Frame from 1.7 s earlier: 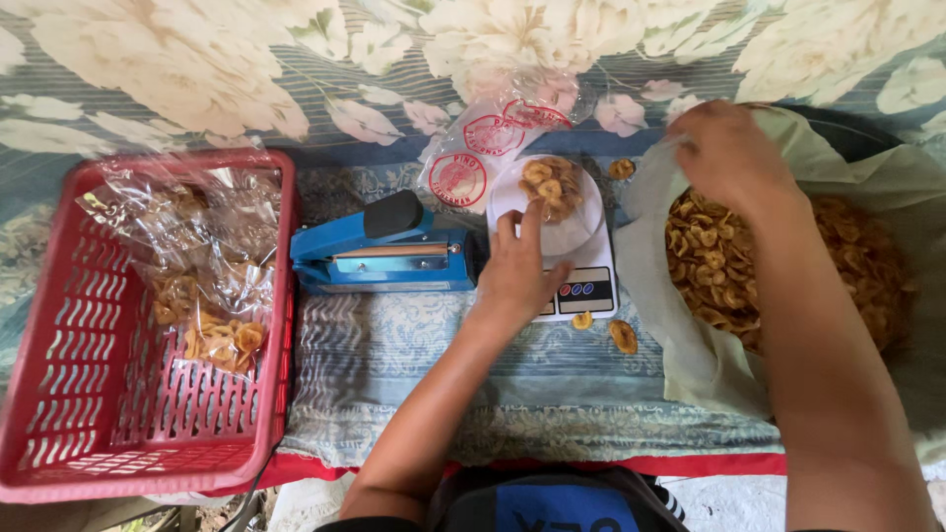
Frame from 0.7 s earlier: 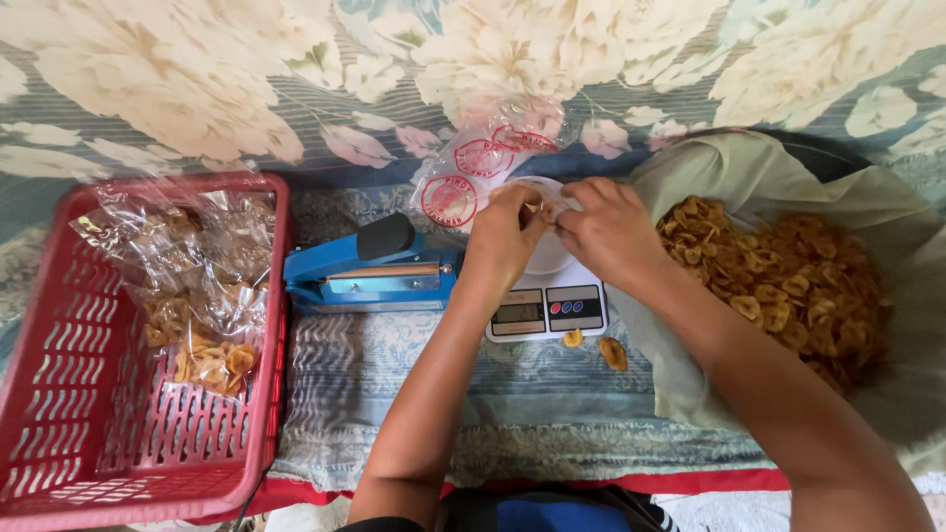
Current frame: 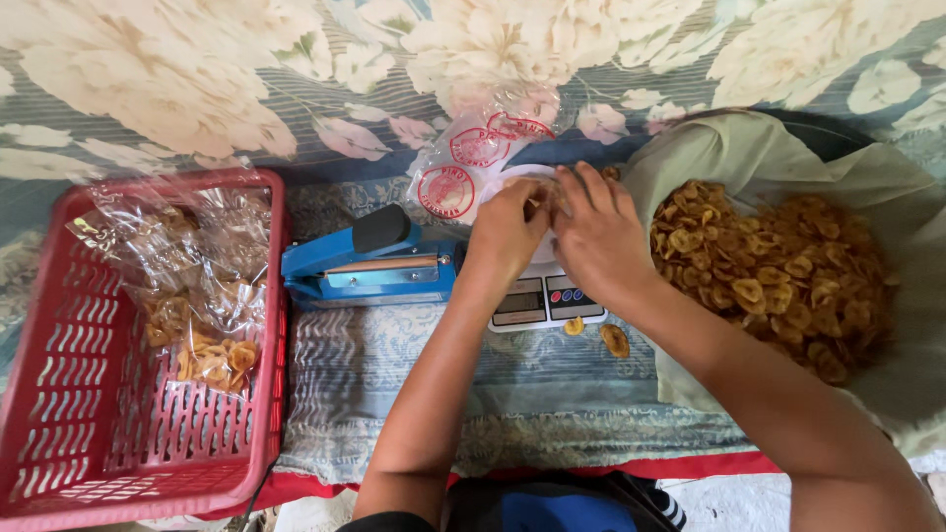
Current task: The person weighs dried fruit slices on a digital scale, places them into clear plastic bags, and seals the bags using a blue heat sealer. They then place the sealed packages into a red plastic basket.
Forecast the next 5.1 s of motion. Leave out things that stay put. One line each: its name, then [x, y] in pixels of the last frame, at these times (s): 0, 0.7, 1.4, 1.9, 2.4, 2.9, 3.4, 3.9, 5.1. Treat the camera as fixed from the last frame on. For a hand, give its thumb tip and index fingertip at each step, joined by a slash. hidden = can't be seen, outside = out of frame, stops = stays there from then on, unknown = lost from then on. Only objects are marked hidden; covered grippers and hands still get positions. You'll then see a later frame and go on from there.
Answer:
clear plastic bag of banana chips: [542, 198] [537, 198] [530, 190] [530, 191] [528, 189] [522, 191] [530, 197] stops
left hand: [547, 211]/[545, 194] [539, 208]/[540, 188] [543, 218]/[537, 201] [544, 221]/[537, 205] [541, 222]/[536, 203] [537, 222]/[531, 202] [536, 235]/[526, 212] [526, 230]/[517, 201] [526, 250]/[510, 202]
right hand: [559, 244]/[560, 215] [645, 221]/[653, 212] [562, 228]/[556, 213] [567, 230]/[567, 222] [557, 234]/[564, 227] [555, 223]/[555, 210] [627, 206]/[622, 196] [713, 192]/[723, 180] [585, 245]/[554, 236]

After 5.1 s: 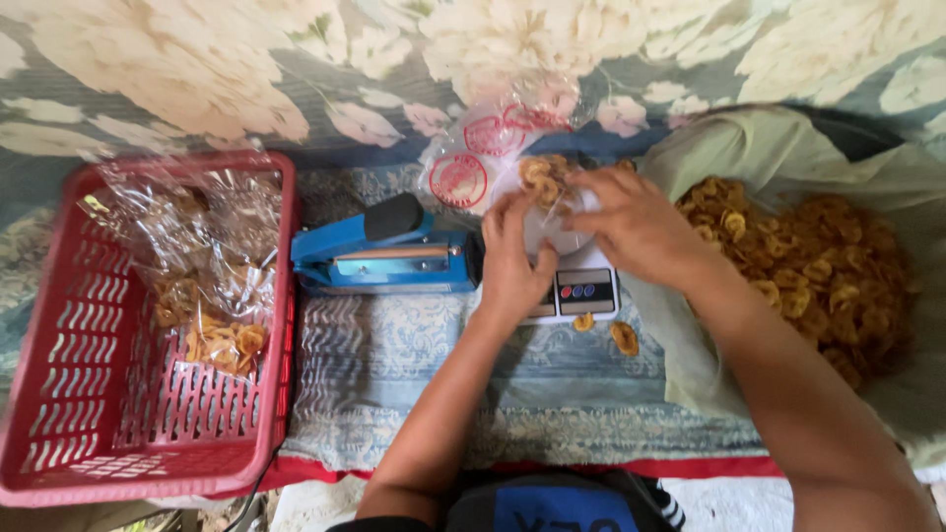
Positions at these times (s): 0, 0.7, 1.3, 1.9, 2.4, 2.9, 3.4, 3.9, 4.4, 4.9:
clear plastic bag of banana chips: [548, 186] [559, 171] [573, 186] [565, 188] [563, 178] [556, 170] [570, 175] [569, 175] [564, 179] [563, 162]
left hand: [542, 241]/[529, 190] [530, 179]/[528, 162] [553, 170]/[550, 160] [542, 155]/[542, 142] [538, 158]/[527, 154] [537, 159]/[525, 140] [578, 202]/[556, 158] [570, 206]/[560, 179] [573, 211]/[564, 183] [565, 201]/[557, 176]
right hand: [603, 238]/[572, 228] [595, 193]/[601, 183] [609, 187]/[610, 175] [598, 168]/[605, 156] [592, 156]/[598, 145] [578, 182]/[581, 156] [588, 153]/[591, 137] [608, 142]/[617, 115] [554, 146]/[555, 97] [598, 108]/[611, 47]

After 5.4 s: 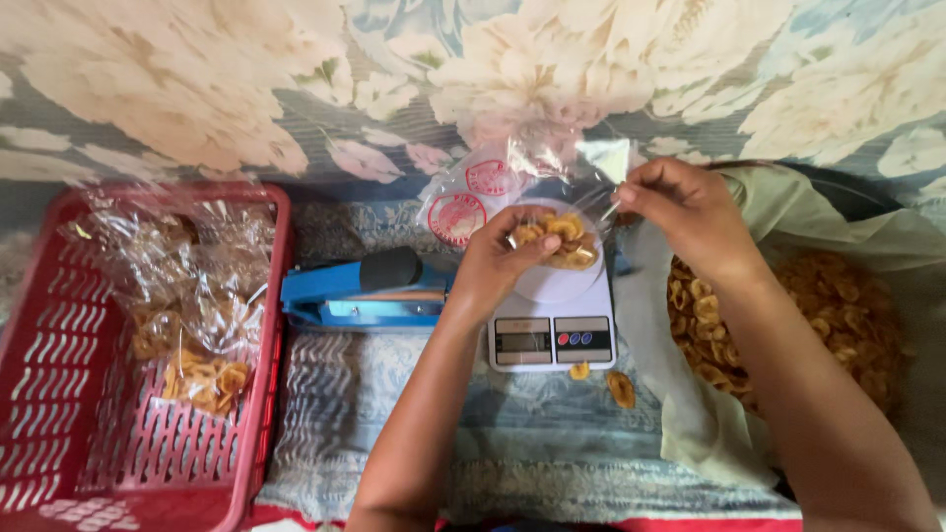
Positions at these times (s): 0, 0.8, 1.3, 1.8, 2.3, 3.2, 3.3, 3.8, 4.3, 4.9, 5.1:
clear plastic bag of banana chips: [566, 214] [577, 215] [580, 236] [560, 254] [534, 267] [404, 296] [397, 302] [382, 312] [383, 306] stops
left hand: [557, 239]/[554, 216] [560, 239]/[562, 219] [549, 223]/[573, 215] [540, 223]/[556, 216] [509, 286]/[500, 252] [364, 311]/[398, 313] [356, 309]/[393, 313] [343, 320]/[365, 323] [368, 311]/[391, 315] [366, 318]/[389, 318] [366, 318]/[388, 318]
right hand: [625, 188]/[622, 185] [633, 176]/[628, 146] [646, 179]/[623, 180] [602, 233]/[593, 216] [558, 226]/[555, 219] [439, 321]/[423, 297] [439, 328]/[419, 307] [423, 328]/[411, 313] [436, 327]/[411, 310] [431, 333]/[406, 300] [443, 290]/[433, 274]

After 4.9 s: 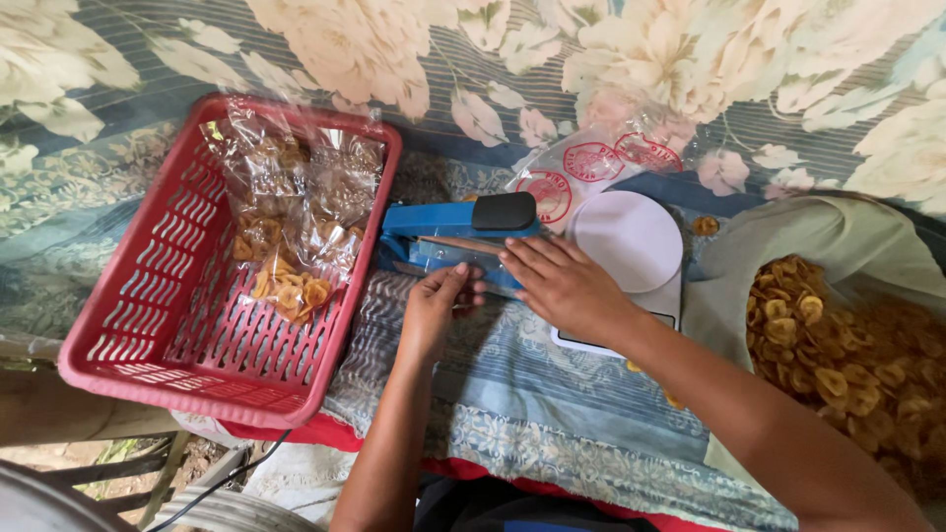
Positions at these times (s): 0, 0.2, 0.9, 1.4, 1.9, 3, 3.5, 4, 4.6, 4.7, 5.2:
right hand: [526, 293]/[512, 256] [558, 250]/[553, 233] [426, 201]/[432, 163] [448, 212]/[453, 191] [454, 213]/[456, 199] [458, 214]/[459, 202] [464, 214]/[462, 199] stops

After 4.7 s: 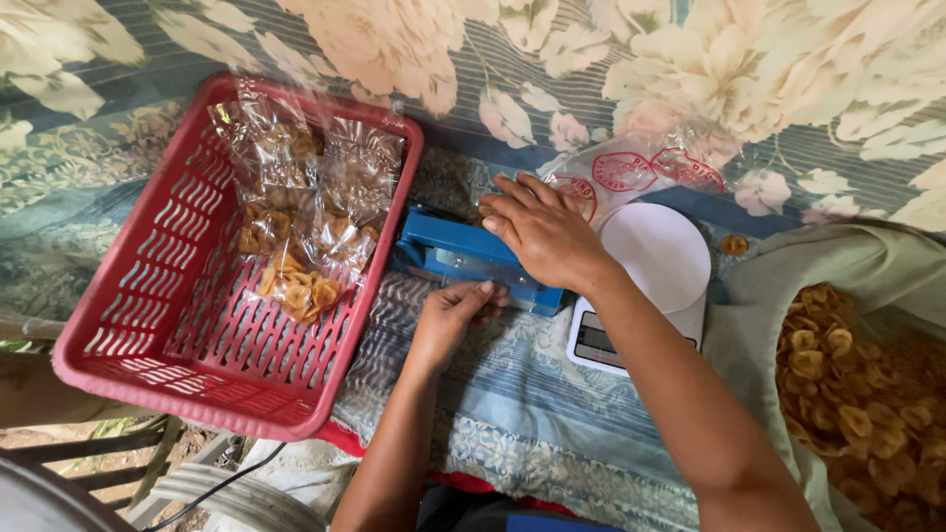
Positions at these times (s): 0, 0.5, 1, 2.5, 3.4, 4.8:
left hand: [486, 285]/[501, 291] [485, 286]/[503, 292] [486, 287]/[502, 298] [488, 291]/[503, 301] [492, 288]/[509, 301] [509, 279]/[526, 282]
right hand: [490, 224]/[490, 202] [490, 223]/[490, 202] [491, 223]/[491, 201] [493, 225]/[490, 205] [493, 224]/[491, 203] [475, 197]/[478, 190]

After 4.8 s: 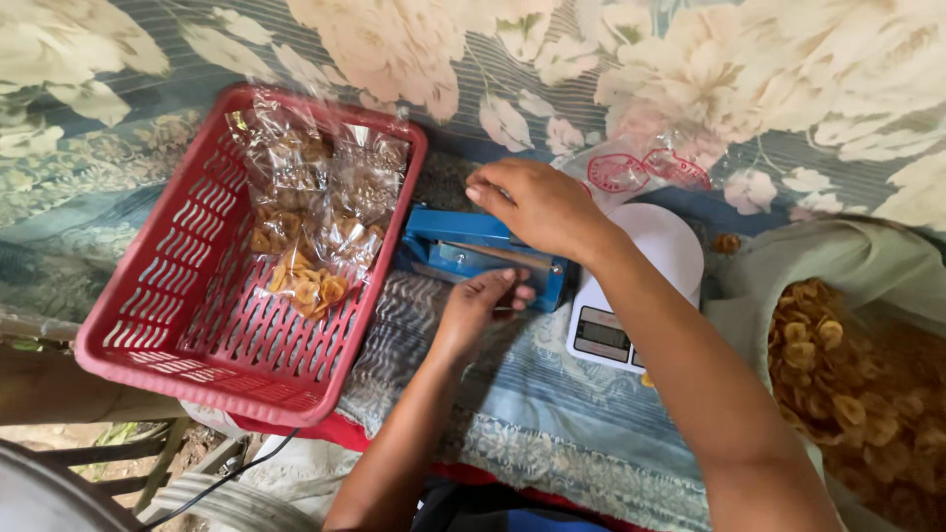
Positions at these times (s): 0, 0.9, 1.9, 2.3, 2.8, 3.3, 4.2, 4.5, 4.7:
right hand: [474, 192]/[477, 186] [479, 206]/[481, 195] [490, 218]/[489, 209] stops

